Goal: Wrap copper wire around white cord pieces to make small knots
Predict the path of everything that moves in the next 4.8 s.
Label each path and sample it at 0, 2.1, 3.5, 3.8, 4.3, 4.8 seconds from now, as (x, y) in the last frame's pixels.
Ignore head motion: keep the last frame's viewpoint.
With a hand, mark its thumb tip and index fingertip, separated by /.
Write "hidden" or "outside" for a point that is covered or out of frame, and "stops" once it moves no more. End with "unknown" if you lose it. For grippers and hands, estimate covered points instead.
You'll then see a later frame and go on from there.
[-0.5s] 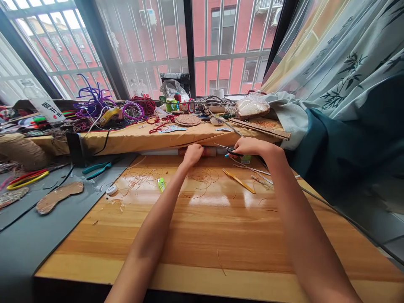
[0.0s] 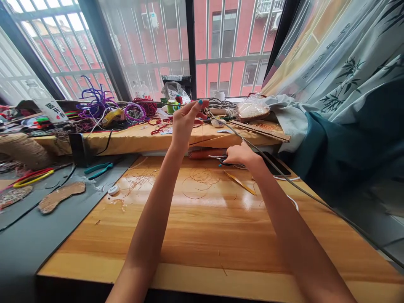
small black-handled scissors: (222, 159) (228, 148) (208, 161) (207, 157) (207, 158) (210, 159)
right hand: (224, 162)/(230, 161) (228, 150)/(237, 151) (204, 166)/(209, 166) (204, 163)/(210, 163) (209, 161)/(215, 154) (211, 163)/(217, 159)

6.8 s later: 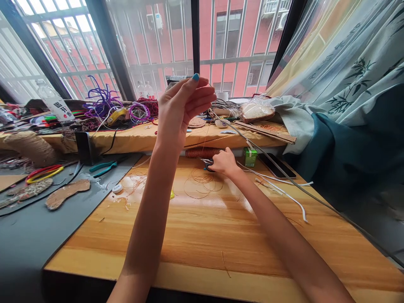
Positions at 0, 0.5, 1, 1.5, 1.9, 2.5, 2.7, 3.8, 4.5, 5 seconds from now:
small black-handled scissors: (209, 163) (208, 164) (208, 164) (209, 156) (211, 160) (207, 160) (208, 160) (225, 151) (226, 153) (226, 155)
left hand: (195, 80)/(203, 69) (194, 82)/(205, 81) (153, 78)/(162, 73) (138, 65)/(149, 65) (147, 60)/(159, 62) (163, 55)/(175, 59) (163, 57)/(175, 61) (194, 168)/(199, 169) (194, 174)/(194, 175) (195, 180)/(192, 180)
right hand: (209, 165)/(215, 163) (208, 166)/(215, 166) (207, 166)/(213, 166) (209, 149)/(202, 169) (211, 153)/(204, 170) (205, 151)/(205, 164) (204, 152)/(207, 163) (217, 151)/(222, 163) stops

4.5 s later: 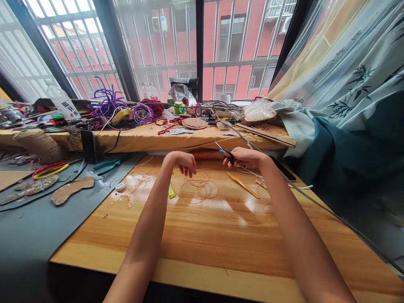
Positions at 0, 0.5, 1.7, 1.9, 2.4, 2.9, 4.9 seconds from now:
loose coil of copper wire: (201, 189) (206, 185) (216, 191) stops
left hand: (195, 174)/(195, 175) (196, 180)/(193, 180) (197, 172)/(198, 167) (196, 168)/(199, 164) (214, 172)/(217, 172) (210, 184)/(212, 177) (214, 122)/(216, 125)

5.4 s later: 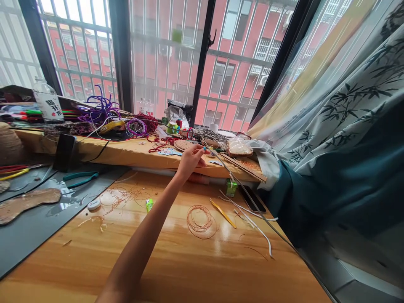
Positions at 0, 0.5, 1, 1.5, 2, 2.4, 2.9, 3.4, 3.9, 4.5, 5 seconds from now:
small black-handled scissors: hidden hidden (214, 186) (206, 185) (213, 181) (218, 182) (218, 182) (211, 191) (214, 187) (207, 187) (214, 183)
left hand: (206, 149)/(206, 151) (203, 149)/(204, 152) (203, 150)/(204, 153) (204, 150)/(205, 153) (205, 161)/(205, 165) (190, 193)/(190, 189) (197, 179)/(196, 179) (199, 149)/(204, 149) (201, 146)/(207, 146) (206, 146)/(212, 147) (213, 167)/(215, 171)

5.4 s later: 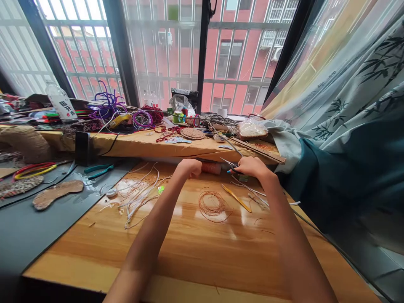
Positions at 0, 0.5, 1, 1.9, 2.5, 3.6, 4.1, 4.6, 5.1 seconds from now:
small black-handled scissors: (232, 165) (231, 165) (231, 165) (231, 167) (231, 174) (229, 175) (232, 177) (227, 176) (220, 170)
copper wire spool: (206, 167) (206, 167) (205, 165) (206, 165) (204, 164) (195, 166) (210, 166) stops
left hand: (202, 177)/(204, 176) (211, 177)/(205, 173) (209, 170)/(207, 171) (212, 164)/(212, 165) (218, 176)/(211, 174) (212, 170)/(211, 171) (217, 152)/(219, 157) (214, 121)/(217, 130) (214, 121)/(218, 129)
right hand: (229, 171)/(240, 173) (228, 170)/(240, 173) (228, 170)/(239, 174) (227, 172)/(239, 174) (225, 180)/(239, 183) (222, 181)/(239, 184) (226, 183)/(240, 187) (227, 178)/(233, 175) (219, 175)/(227, 168)

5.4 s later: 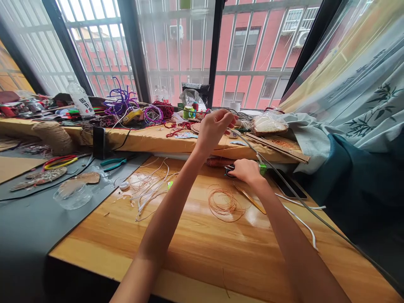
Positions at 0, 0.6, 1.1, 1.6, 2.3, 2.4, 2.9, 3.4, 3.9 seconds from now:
small black-handled scissors: (229, 168) (240, 163) (245, 162) (241, 164) (230, 168) (229, 169) (225, 171) (232, 165) (240, 163)
left hand: (232, 112)/(235, 124) (224, 172)/(225, 182) (218, 169)/(214, 166) (218, 160)/(217, 162) (220, 114)/(226, 121) (220, 113)/(225, 120) (220, 106)/(227, 113) (225, 162)/(224, 169) (218, 167)/(214, 166)
right hand: (230, 172)/(236, 170) (240, 165)/(246, 166) (245, 165)/(253, 170) (244, 169)/(252, 174) (228, 174)/(237, 171) (228, 175)/(236, 171) (225, 174)/(232, 172) (233, 168)/(241, 170) (240, 166)/(249, 171)

